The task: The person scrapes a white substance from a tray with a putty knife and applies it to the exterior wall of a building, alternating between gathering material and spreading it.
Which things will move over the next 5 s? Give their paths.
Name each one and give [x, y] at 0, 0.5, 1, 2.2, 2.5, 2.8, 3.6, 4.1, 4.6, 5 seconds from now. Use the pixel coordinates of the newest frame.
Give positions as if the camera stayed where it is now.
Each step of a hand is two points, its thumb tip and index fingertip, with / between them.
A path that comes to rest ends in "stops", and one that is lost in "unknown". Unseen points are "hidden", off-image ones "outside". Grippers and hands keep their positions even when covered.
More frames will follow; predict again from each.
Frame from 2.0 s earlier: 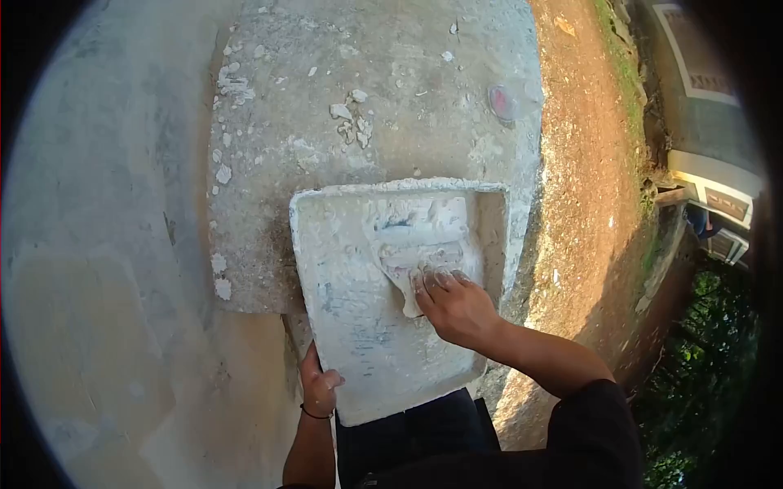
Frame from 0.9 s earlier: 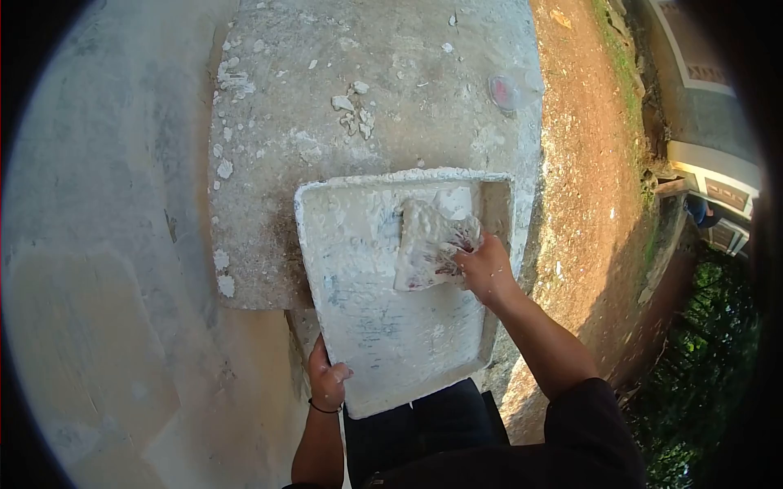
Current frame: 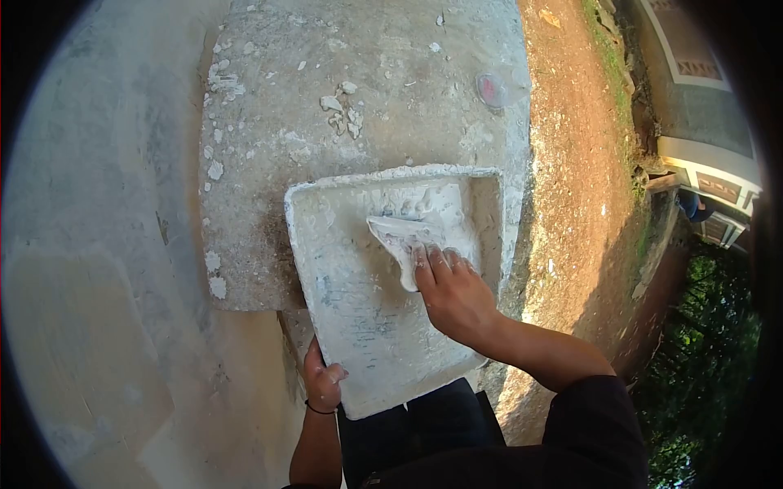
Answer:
plaster-covered putty knife: [410, 243] [401, 262] [408, 304] [417, 243] [422, 219] [425, 227] [418, 214] [433, 204] [433, 217] [421, 225]
left hand: [338, 372]/[335, 323] [339, 372]/[336, 326] [339, 374]/[336, 327] [353, 378]/[345, 332] [356, 378]/[346, 331] [355, 377]/[345, 333] [352, 378]/[343, 332] [353, 376]/[345, 330] [346, 377]/[341, 332] [344, 376]/[337, 326]
right hand: [428, 286]/[424, 254] [415, 308]/[419, 302] [433, 346]/[423, 323] [443, 267]/[433, 249] [439, 244]/[434, 234] [446, 251]/[438, 236] [439, 233]/[435, 222] [451, 231]/[445, 218] [455, 249]/[446, 227] [436, 257]/[431, 243]

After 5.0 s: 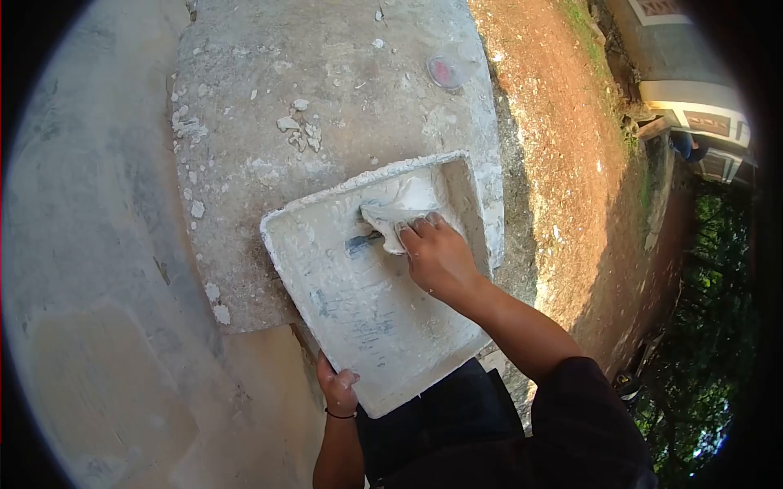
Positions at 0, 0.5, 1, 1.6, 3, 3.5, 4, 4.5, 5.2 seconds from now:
plaster-covered putty knife: [394, 221] [386, 210] [363, 227] [344, 229] [395, 234] [392, 228] [396, 225] [389, 217] [403, 183]
white plaster-coated rectangular tray: [384, 276] [384, 276] [383, 277] [378, 277] [382, 277] [383, 276] [379, 266] [379, 262] [375, 239]
left hand: [349, 378]/[336, 331] [350, 376]/[339, 332] [350, 375]/[339, 333] [338, 371]/[330, 330] [344, 373]/[331, 333] [343, 376]/[331, 333] [343, 361]/[319, 320] [319, 339]/[320, 320] [301, 315]/[305, 300]
right hand: [414, 250]/[408, 237] [416, 229]/[398, 209] [388, 248]/[377, 232] [374, 244]/[364, 233] [422, 267]/[401, 246] [416, 263]/[399, 240] [418, 255]/[403, 232] [411, 246]/[400, 226] [425, 214]/[412, 187]

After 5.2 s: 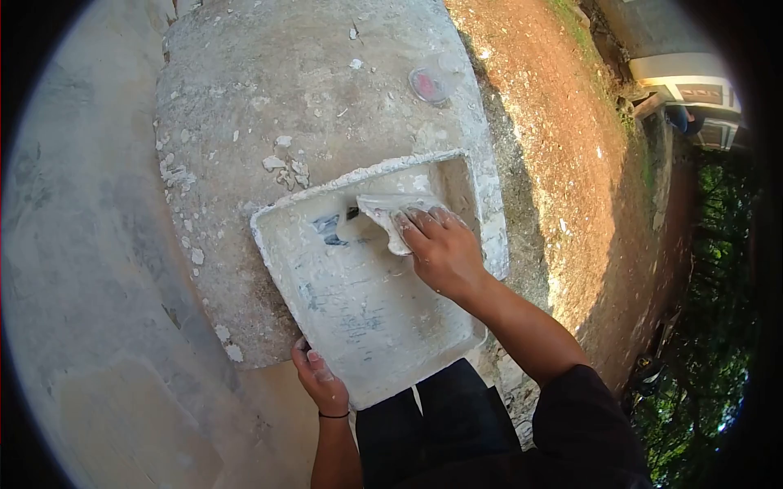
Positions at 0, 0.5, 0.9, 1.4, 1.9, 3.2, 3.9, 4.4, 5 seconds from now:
plaster-covered putty knife: [394, 214] [355, 222] [412, 212] [385, 214] [382, 247] [385, 197] [385, 220] [386, 208] [383, 201]
left hand: [307, 353]/[310, 336] [303, 350]/[309, 338] [304, 350]/[310, 338] [303, 350]/[313, 338] [293, 342]/[304, 332] [300, 346]/[308, 335] [301, 345]/[310, 335] [305, 345]/[312, 338] [293, 331]/[297, 326]
right hand: [419, 243]/[403, 218] [378, 251]/[369, 233] [425, 247]/[422, 237] [407, 239]/[394, 222] [406, 281]/[388, 254] [405, 218]/[394, 206] [409, 243]/[397, 231] [415, 230]/[406, 223] [417, 216]/[405, 210]

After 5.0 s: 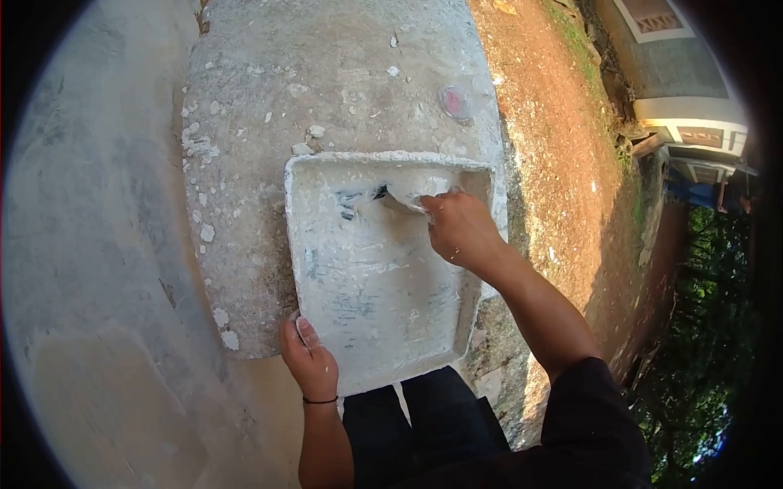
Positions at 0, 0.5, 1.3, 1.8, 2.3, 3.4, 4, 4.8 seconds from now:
plaster-covered putty knife: [409, 202] [407, 227] [435, 275] outside outside hidden hidden hidden
left hand: [303, 321]/[304, 317] [300, 326]/[295, 316] [361, 414]/[348, 401] outside outside unknown
right hand: [440, 220]/[428, 214] [427, 242]/[420, 227] [463, 273]/[445, 273] [515, 476]/[498, 473] outside unknown

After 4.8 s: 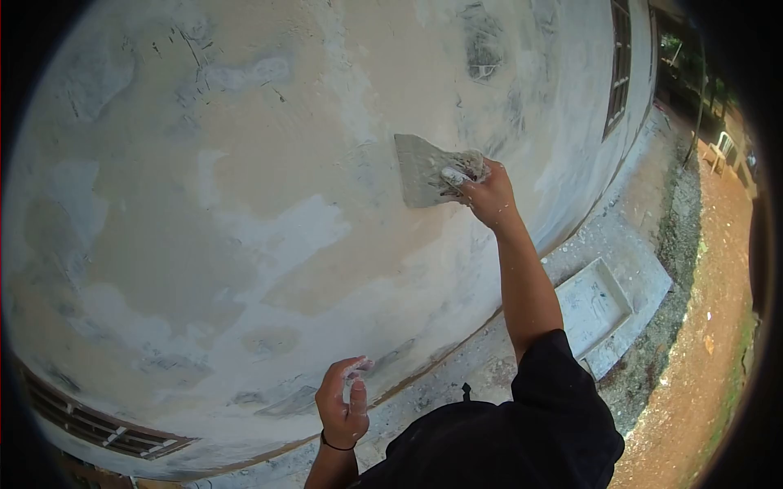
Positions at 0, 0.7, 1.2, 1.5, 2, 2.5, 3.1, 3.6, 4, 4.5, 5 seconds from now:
plaster-covered putty knife: [431, 172] [318, 218] [387, 179] [421, 166] [378, 177] [394, 279] [621, 304] [605, 295] [613, 300] [604, 290] [596, 309]
left hand: [360, 378]/[361, 360] [313, 409]/[317, 389] [341, 394]/[344, 377] [363, 383]/[363, 366] [326, 402]/[328, 385] [336, 406]/[346, 381] [605, 284]/[602, 284] [605, 284]/[603, 283] [600, 282]/[598, 283] [597, 280]/[596, 280] [593, 287]/[592, 289]
right hand: [454, 181]/[444, 165] [322, 260]/[320, 245] [419, 185]/[409, 166] [450, 171]/[446, 152] [376, 219]/[378, 208] [405, 297]/[409, 280] [625, 308]/[624, 307] [609, 304]/[607, 303] [613, 306]/[613, 308] [599, 293]/[600, 296] [603, 315]/[600, 315]

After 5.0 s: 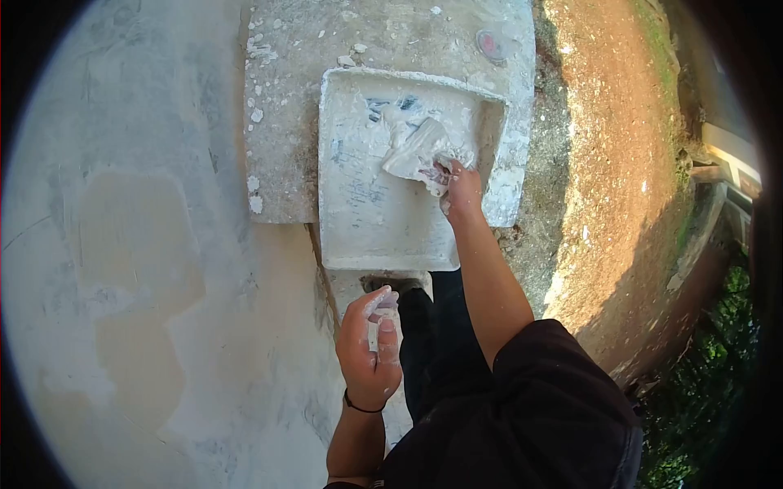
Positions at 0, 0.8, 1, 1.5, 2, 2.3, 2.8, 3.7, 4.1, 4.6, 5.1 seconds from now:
plaster-covered putty knife: [420, 154] [183, 471] hidden hidden hidden hidden outside hidden hidden outside hidden
right hand: [446, 159]/[438, 156] [218, 488]/[179, 457] unknown

